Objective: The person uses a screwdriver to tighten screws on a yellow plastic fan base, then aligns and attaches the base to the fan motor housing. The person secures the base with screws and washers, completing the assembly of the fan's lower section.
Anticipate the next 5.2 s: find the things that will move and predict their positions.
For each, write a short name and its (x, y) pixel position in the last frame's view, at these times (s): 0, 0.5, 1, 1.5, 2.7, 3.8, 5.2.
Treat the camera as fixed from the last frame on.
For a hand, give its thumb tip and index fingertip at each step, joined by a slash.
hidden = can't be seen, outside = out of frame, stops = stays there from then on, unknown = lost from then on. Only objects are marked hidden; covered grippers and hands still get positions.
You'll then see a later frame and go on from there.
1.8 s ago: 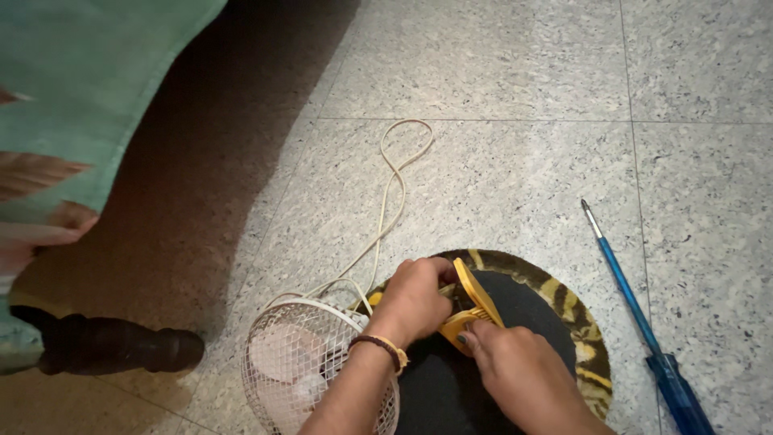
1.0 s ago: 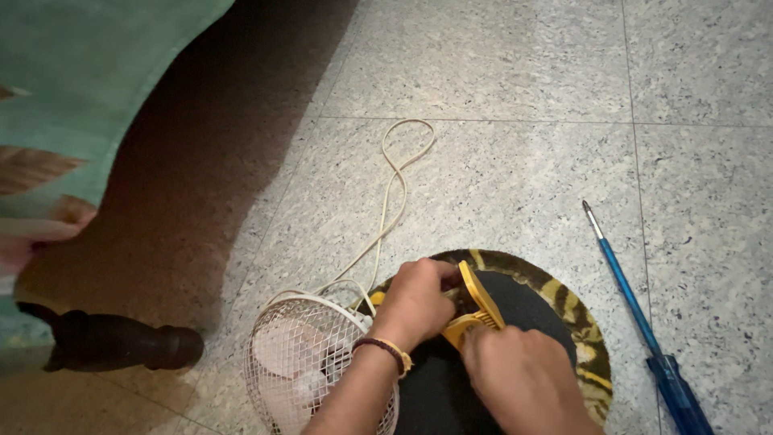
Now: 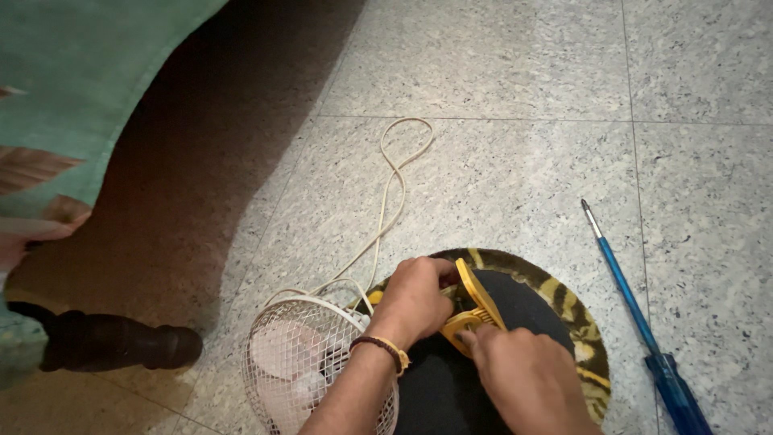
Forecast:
small white fan with yellow clamp base: (344, 348) (342, 348) (339, 346) (331, 349) (320, 329) (372, 367) (406, 409)
left hand: (441, 298)/(457, 274) (438, 288)/(450, 267) (441, 292)/(451, 265) (457, 326)/(447, 274) (434, 319)/(438, 267) (477, 363)/(478, 331) (485, 367)/(490, 341)
right hand: (467, 338)/(489, 355) (463, 324)/(479, 343) (470, 315)/(498, 283) (480, 314)/(479, 280) (472, 312)/(460, 257) (510, 317)/(481, 269) (507, 325)/(496, 321)

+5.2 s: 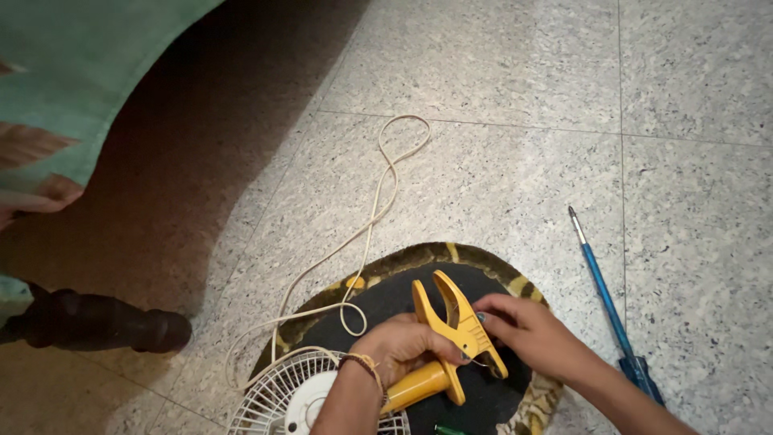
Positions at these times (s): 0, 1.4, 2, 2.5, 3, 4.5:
small white fan with yellow clamp base: (380, 396) (360, 357) (350, 333) (362, 313) (364, 316) (351, 341)
left hand: (458, 358)/(465, 335) (359, 241)/(404, 274) (369, 241)/(399, 268) (387, 239)/(400, 243) (399, 243)/(410, 245) (410, 258)/(420, 259)
right hand: (481, 320)/(471, 317) (435, 296)/(423, 291) (419, 291)/(419, 295) (431, 285)/(430, 282) (433, 295)/(436, 289) (428, 304)/(436, 228)

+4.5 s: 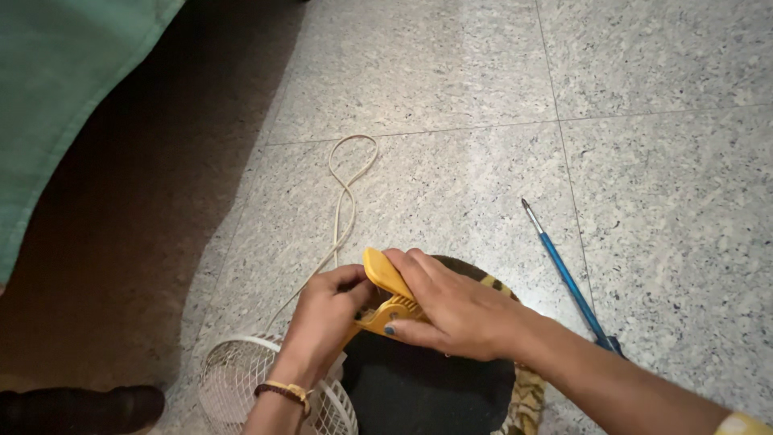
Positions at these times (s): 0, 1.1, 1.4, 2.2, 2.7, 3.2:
small white fan with yellow clamp base: (320, 381) (292, 383) (299, 388) (318, 377) (322, 378) (281, 327)
left hand: (370, 283)/(382, 280) (402, 329)/(382, 274) (391, 312)/(361, 268) (402, 302)/(386, 267) (402, 300)/(390, 267) (383, 274)/(394, 236)
right hand: (390, 329)/(389, 249) (409, 318)/(378, 266) (414, 308)/(401, 266) (460, 335)/(459, 331) (462, 361)/(459, 346) (466, 351)/(474, 348)

